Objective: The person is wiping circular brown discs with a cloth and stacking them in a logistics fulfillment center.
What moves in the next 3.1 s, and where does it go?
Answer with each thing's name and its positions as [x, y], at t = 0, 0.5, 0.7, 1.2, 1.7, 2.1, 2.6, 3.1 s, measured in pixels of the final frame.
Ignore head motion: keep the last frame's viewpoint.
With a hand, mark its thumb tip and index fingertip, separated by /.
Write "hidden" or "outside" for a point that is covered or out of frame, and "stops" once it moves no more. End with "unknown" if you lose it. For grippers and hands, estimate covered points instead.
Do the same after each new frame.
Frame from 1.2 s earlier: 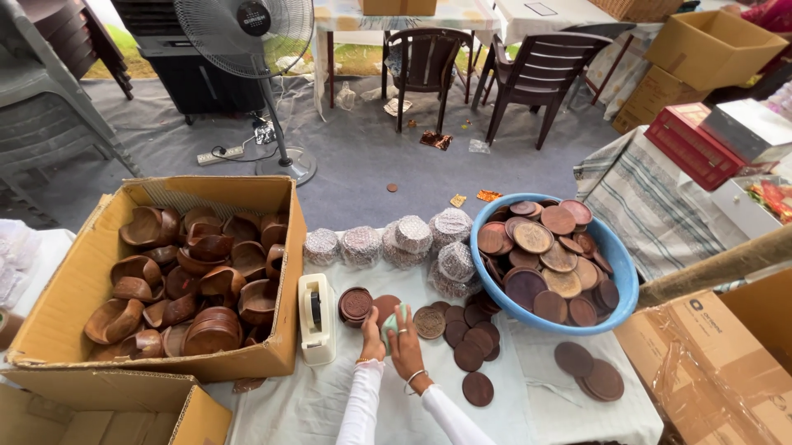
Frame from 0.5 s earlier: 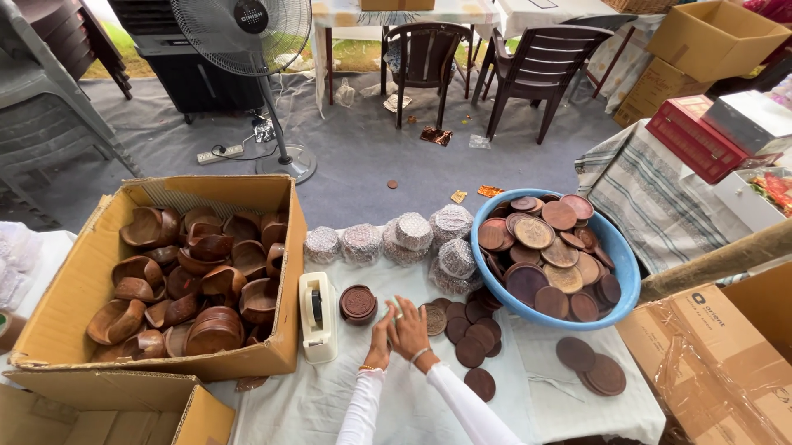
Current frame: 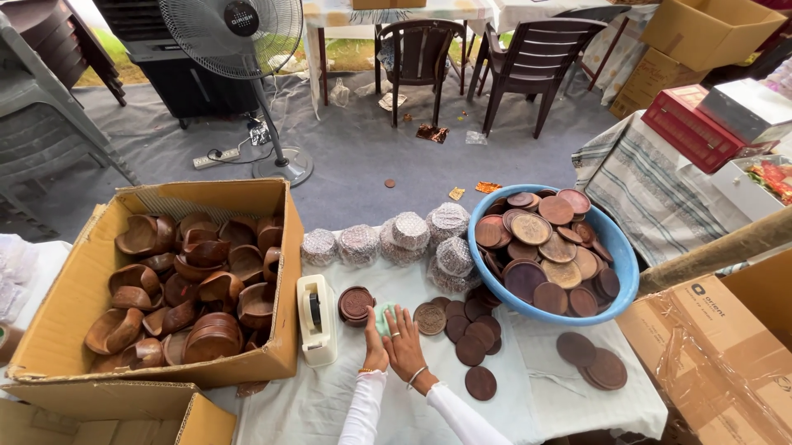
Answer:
round brown wooden disc: hidden [385, 329] [387, 333] [394, 344] [391, 333] [400, 336] [387, 315] [362, 304]
light green cloth: [386, 319] [391, 317] [390, 323] [399, 337] [426, 327] [467, 323] stops
left hand: [369, 308]/[384, 304] [369, 307]/[388, 313] [374, 309]/[387, 309] [393, 312]/[396, 324] [383, 322]/[385, 321] [403, 339]/[405, 324] [375, 353]/[360, 329] [371, 360]/[361, 345]
right hand: [387, 333]/[391, 307] [393, 318]/[395, 303] [388, 332]/[390, 306] [398, 317]/[405, 321] [433, 325]/[440, 322] [434, 329]/[445, 316] [394, 310]/[397, 303] [370, 307]/[381, 296]

